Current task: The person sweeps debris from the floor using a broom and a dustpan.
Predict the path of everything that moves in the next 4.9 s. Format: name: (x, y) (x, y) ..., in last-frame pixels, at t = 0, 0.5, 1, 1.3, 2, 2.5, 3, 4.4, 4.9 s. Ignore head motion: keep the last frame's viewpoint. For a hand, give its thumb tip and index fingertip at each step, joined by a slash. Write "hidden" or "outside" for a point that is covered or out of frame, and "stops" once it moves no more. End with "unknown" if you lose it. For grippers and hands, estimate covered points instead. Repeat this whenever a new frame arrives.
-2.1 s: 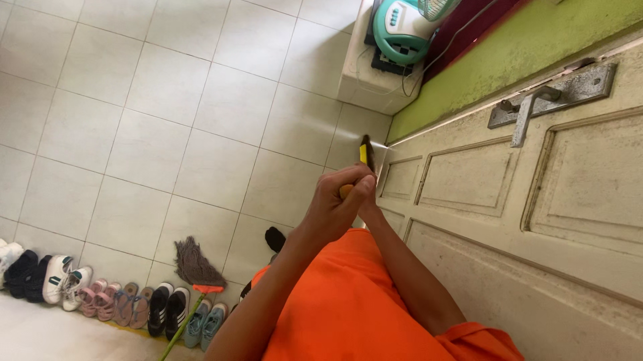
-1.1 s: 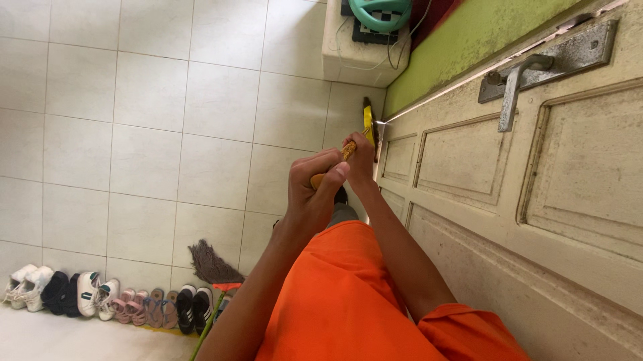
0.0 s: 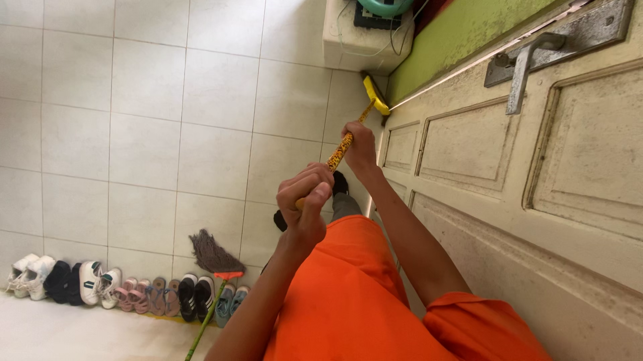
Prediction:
yellow broom with patterned orange handle: (344, 145) (338, 149) (326, 181) (301, 217) (260, 264) (252, 237) (256, 209) (300, 156) (307, 155)
left hand: (322, 187)/(316, 201) (325, 194)/(316, 206) (303, 251)/(280, 254) (254, 294)/(230, 298) (213, 308)/(198, 304) (212, 274)/(192, 271) (213, 238)/(194, 240) (283, 193)/(264, 201) (294, 197)/(274, 211)
right hand: (346, 134)/(346, 135) (338, 138)/(339, 142) (333, 165)/(330, 168) (315, 195)/(315, 196) (275, 245)/(275, 245) (266, 220)/(265, 220) (269, 192)/(268, 193) (306, 143)/(303, 145) (307, 148)/(308, 147)

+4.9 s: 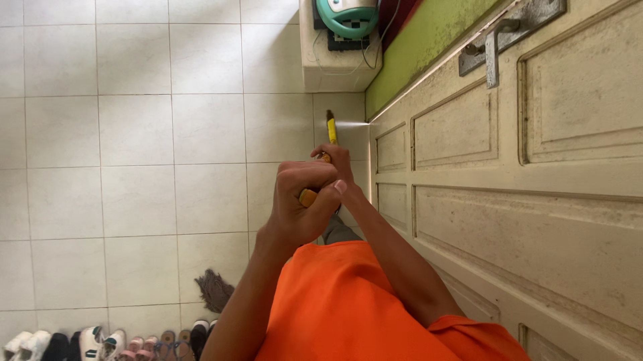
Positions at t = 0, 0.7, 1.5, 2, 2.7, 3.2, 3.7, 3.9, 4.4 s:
yellow broom with patterned orange handle: (325, 157) (349, 144) (325, 159) (321, 174) (265, 229) (290, 239) (292, 253) (297, 260) (315, 269)
left hand: (336, 183)/(316, 200) (367, 143)/(351, 154) (348, 128)/(342, 161) (337, 146)/(327, 184) (255, 237)/(237, 259) (266, 266)/(258, 268) (277, 265)/(267, 274) (284, 278)/(271, 292) (319, 307)/(311, 321)
right hand: (316, 159)/(316, 157) (348, 137)/(347, 140) (325, 146)/(330, 154) (311, 162)/(312, 173) (286, 184)/(283, 197) (301, 210)/(310, 213) (299, 224)/(310, 230) (307, 232)/(312, 236) (311, 242)/(315, 248)

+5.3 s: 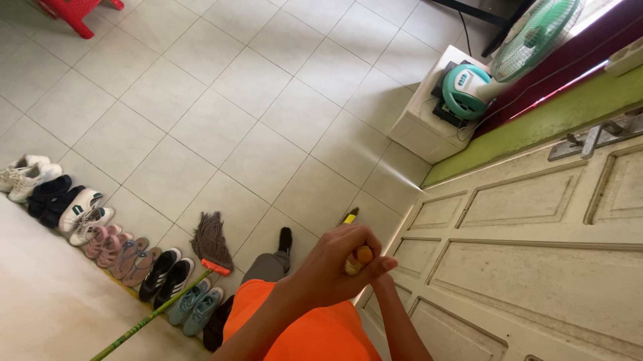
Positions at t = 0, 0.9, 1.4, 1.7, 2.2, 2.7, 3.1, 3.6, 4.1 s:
yellow broom with patterned orange handle: (359, 257) (274, 208) (244, 184) (244, 190) (279, 221) (292, 236) (275, 225) (255, 165) (238, 137)
left hand: (395, 265)/(368, 259) (265, 186)/(258, 202) (231, 156)/(217, 182) (240, 159)/(221, 192) (275, 199)/(262, 229) (304, 219)/(273, 244) (285, 198)/(263, 223) (249, 124)/(234, 149) (236, 97)/(218, 118)
right hand: (354, 245)/(352, 239) (298, 232)/(298, 228) (264, 216)/(264, 213) (248, 210)/(253, 208) (281, 214)/(279, 222) (292, 225)/(291, 231) (280, 224)/(292, 228) (275, 207)/(277, 204) (243, 162)/(246, 163)

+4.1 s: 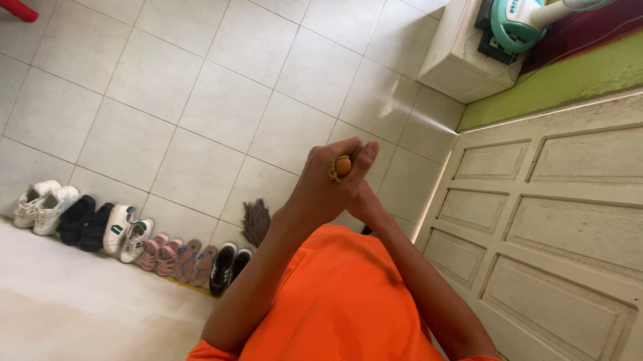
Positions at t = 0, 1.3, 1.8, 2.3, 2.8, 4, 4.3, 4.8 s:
yellow broom with patterned orange handle: (342, 166) (352, 148) (339, 166) (329, 181) (324, 174) (409, 144) (438, 143) (454, 151)
left hand: (375, 144)/(346, 172) (383, 135)/(351, 161) (371, 146)/(340, 169) (365, 173)/(330, 190) (378, 159)/(349, 177) (475, 128)/(451, 140) (512, 118)/(487, 137) (542, 122)/(509, 156)
right hand: (331, 179)/(333, 177) (328, 160)/(327, 152) (319, 164)/(316, 162) (331, 158)/(318, 163) (336, 154)/(335, 156) (417, 146)/(414, 145) (426, 145)/(425, 138) (421, 148)/(420, 156)

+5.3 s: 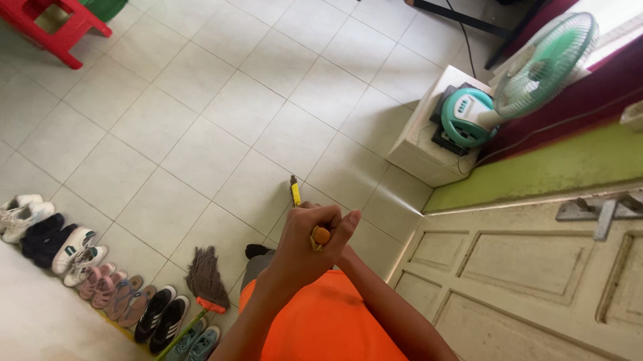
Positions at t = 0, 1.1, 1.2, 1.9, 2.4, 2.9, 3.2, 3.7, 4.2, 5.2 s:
yellow broom with patterned orange handle: (318, 236) (362, 211) (362, 210) (350, 182) (348, 136) (390, 135) (426, 137) (449, 147) (448, 139) (473, 122)
left hand: (356, 216)/(325, 238) (407, 198)/(393, 210) (409, 195)/(386, 209) (394, 150)/(374, 165) (396, 130)/(365, 146) (433, 134)/(389, 134) (473, 115)/(429, 115) (490, 117)/(454, 124) (484, 99)/(471, 120) (543, 88)/(506, 101)
right hand: (317, 210)/(308, 223) (369, 210)/(371, 209) (369, 208)/(369, 206) (350, 185)/(352, 184) (362, 158)/(342, 153) (369, 156)/(371, 151) (399, 160)/(404, 155) (426, 168)/(427, 167) (420, 156)/(420, 157) (427, 149)/(431, 147)

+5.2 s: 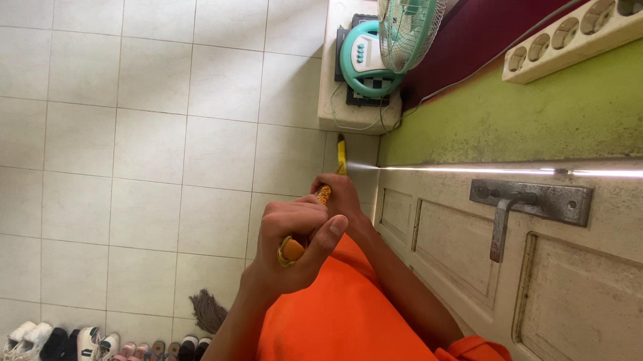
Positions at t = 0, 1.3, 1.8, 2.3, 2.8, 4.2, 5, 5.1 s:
yellow broom with patterned orange handle: (323, 194) (334, 186) (322, 187) (329, 183) (356, 193) (260, 201) (246, 212) (241, 212)
left hand: (339, 219)/(305, 253) (342, 188)/(333, 224) (339, 185)/(332, 229) (384, 178)/(369, 222) (393, 179)/(370, 202) (247, 184)/(245, 207) (216, 208)/(222, 229) (209, 214)/(218, 231)
right hand: (311, 200)/(315, 193) (324, 192)/(322, 189) (308, 195)/(309, 195) (323, 186)/(315, 182) (350, 163)/(348, 170) (267, 184)/(274, 188) (252, 208)/(258, 209) (255, 213)/(260, 209)

